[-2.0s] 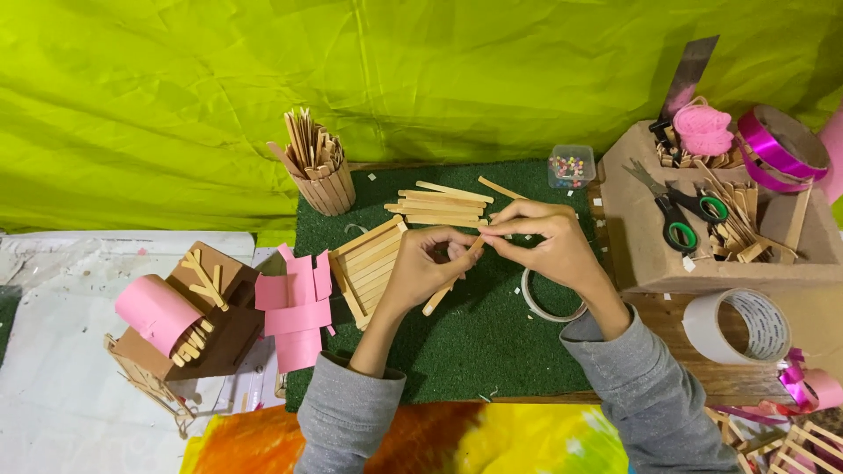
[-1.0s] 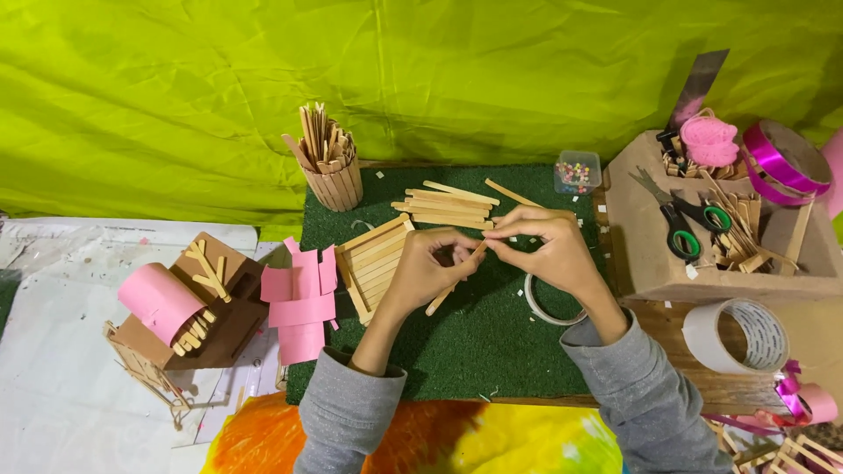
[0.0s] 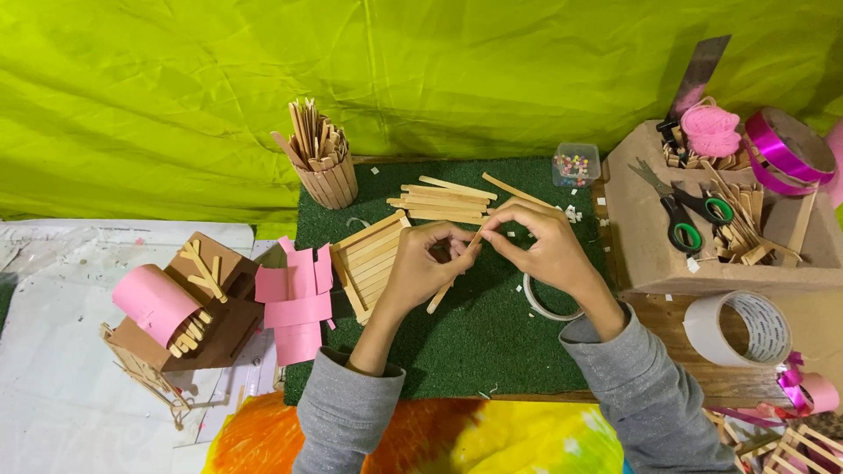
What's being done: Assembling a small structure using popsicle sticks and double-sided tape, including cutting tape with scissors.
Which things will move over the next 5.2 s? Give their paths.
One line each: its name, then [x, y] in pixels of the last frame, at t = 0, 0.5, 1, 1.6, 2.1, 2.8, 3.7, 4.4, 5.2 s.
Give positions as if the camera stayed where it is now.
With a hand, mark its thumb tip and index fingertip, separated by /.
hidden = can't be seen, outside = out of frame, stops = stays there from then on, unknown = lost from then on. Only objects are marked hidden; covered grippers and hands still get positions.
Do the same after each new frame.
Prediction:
wooden popsicle stick: [456, 270] [456, 267] [459, 243] [449, 224] [444, 222] [438, 228] [438, 222] [433, 227] [434, 230]
left hand: [481, 251]/[479, 239] [478, 248]/[478, 236] [464, 223]/[454, 220] [441, 207]/[427, 212] [474, 234]/[474, 228] [475, 232]/[476, 224] [471, 228]/[473, 223] stops
right hand: [487, 234]/[484, 232] [494, 231]/[491, 229] [575, 207]/[567, 205] [491, 256]/[482, 242] [494, 237]/[484, 227] [492, 241]/[482, 226] [486, 235]/[477, 224] [485, 232]/[476, 230] [482, 233]/[476, 231]

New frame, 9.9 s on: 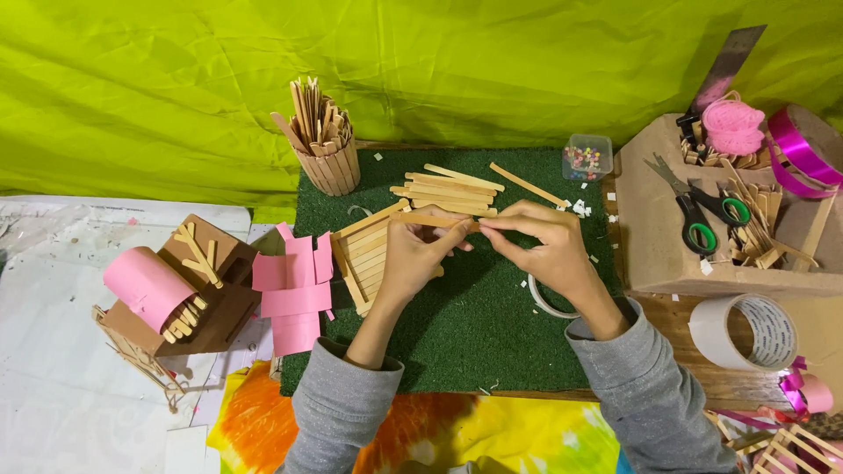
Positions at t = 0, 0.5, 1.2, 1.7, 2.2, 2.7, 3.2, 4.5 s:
wooden popsicle stick: [433, 221] [434, 221] [435, 220] [449, 219] [456, 221] [473, 197] [475, 198] [452, 231]
square popsicle stick tray: [377, 257] [377, 257] [377, 257] [377, 257] [377, 257] [377, 257] [389, 261] [437, 276]
left hand: [474, 226]/[471, 218] [473, 225]/[469, 215] [467, 223]/[466, 214] [476, 228]/[476, 216] [488, 238]/[487, 229] [458, 258]/[442, 231] [422, 292]/[420, 285] [432, 336]/[407, 315]
right hand: [486, 230]/[480, 226] [487, 228]/[479, 225] [507, 219]/[501, 214] [587, 209]/[580, 204] [496, 245]/[488, 238] [512, 235]/[502, 217] [503, 236]/[493, 228] [488, 261]/[476, 249]

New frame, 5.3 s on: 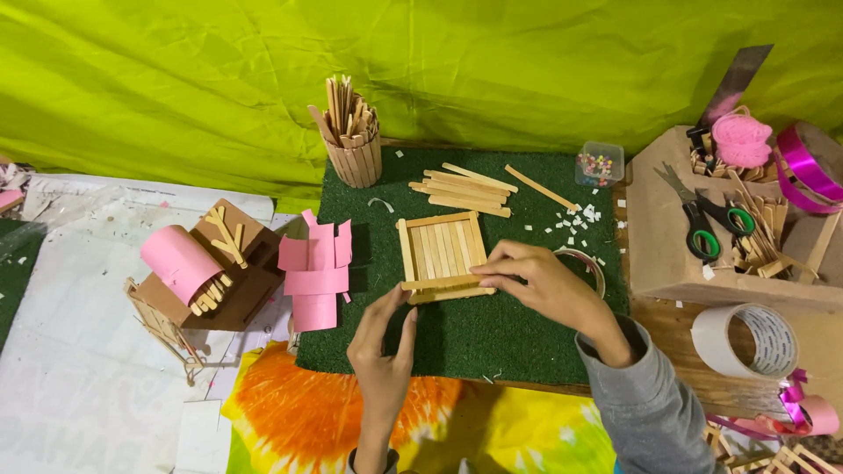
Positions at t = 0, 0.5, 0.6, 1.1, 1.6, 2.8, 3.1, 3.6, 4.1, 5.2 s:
square popsicle stick tray: [444, 257] [444, 257] [444, 257] [444, 257] [444, 257] [444, 257] [443, 254] [430, 251] stops
left hand: [413, 314]/[400, 287] [419, 317]/[393, 285] [420, 318]/[393, 285] [408, 317]/[383, 287] [408, 318]/[381, 290] [410, 318]/[382, 290] [418, 309]/[414, 299] [401, 296]/[400, 291] [459, 232]/[457, 223] [462, 252]/[457, 232]
right hand: [486, 287]/[469, 269] [487, 288]/[471, 271] [487, 289]/[471, 272] [494, 285]/[485, 272] [495, 292]/[487, 283] [497, 301]/[482, 288] [487, 303]/[485, 294] [480, 294]/[472, 281] [520, 230]/[512, 216] [527, 193]/[517, 188]

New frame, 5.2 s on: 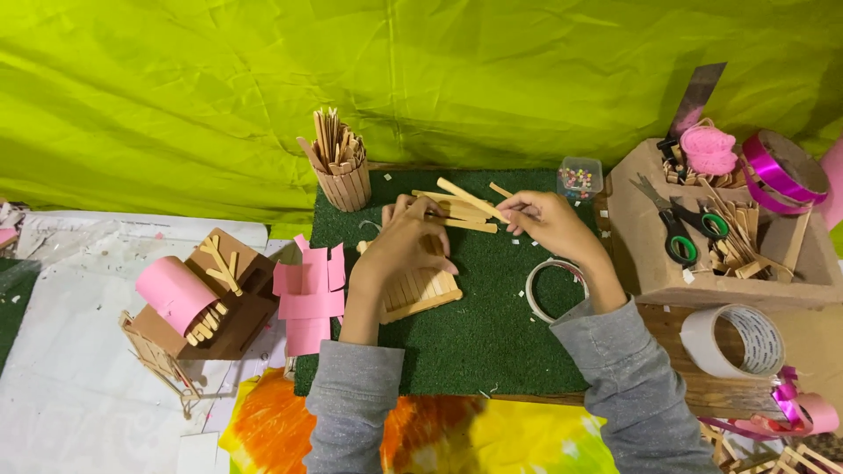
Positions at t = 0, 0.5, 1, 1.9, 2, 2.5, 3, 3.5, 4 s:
wooden popsicle stick: [477, 203] [473, 237] [471, 318] stops
thin roll of double-sided tape: [557, 291] [557, 291] [557, 291] [555, 293] [555, 290] [495, 294] [496, 317] [501, 313] [502, 310]
left hand: [451, 277]/[445, 257] [456, 243]/[459, 235] [447, 286]/[448, 264] [469, 273]/[465, 246] [477, 273]/[475, 246] [495, 317]/[494, 293] [496, 348]/[509, 303] [512, 337]/[514, 292] [509, 331]/[509, 288]
right hand: [510, 217]/[500, 212] [522, 253]/[509, 247] [508, 325]/[509, 323] [553, 337]/[548, 305] [557, 328]/[550, 296] [507, 327]/[523, 301] [502, 328]/[514, 299] [701, 264]/[706, 247] [680, 246]/[683, 222]

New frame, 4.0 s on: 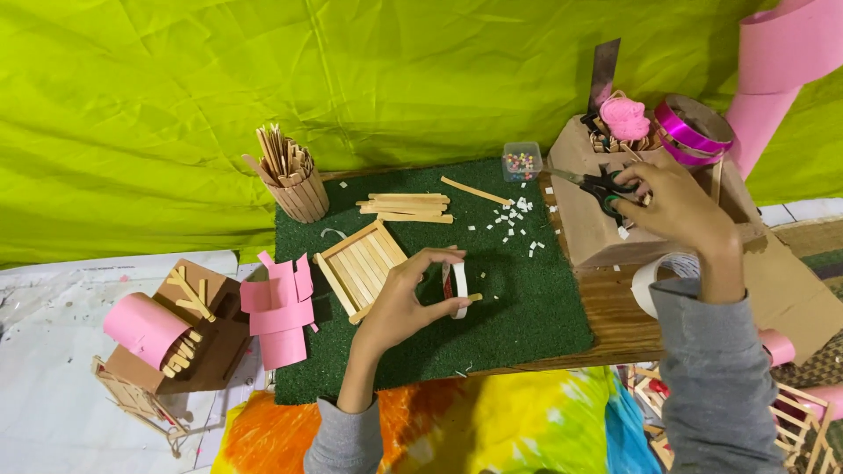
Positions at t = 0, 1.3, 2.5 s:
black and green scissors: [595, 184] [498, 273] [499, 277]
right hand: [615, 206]/[616, 185] [524, 295]/[521, 274] [525, 287]/[511, 272]

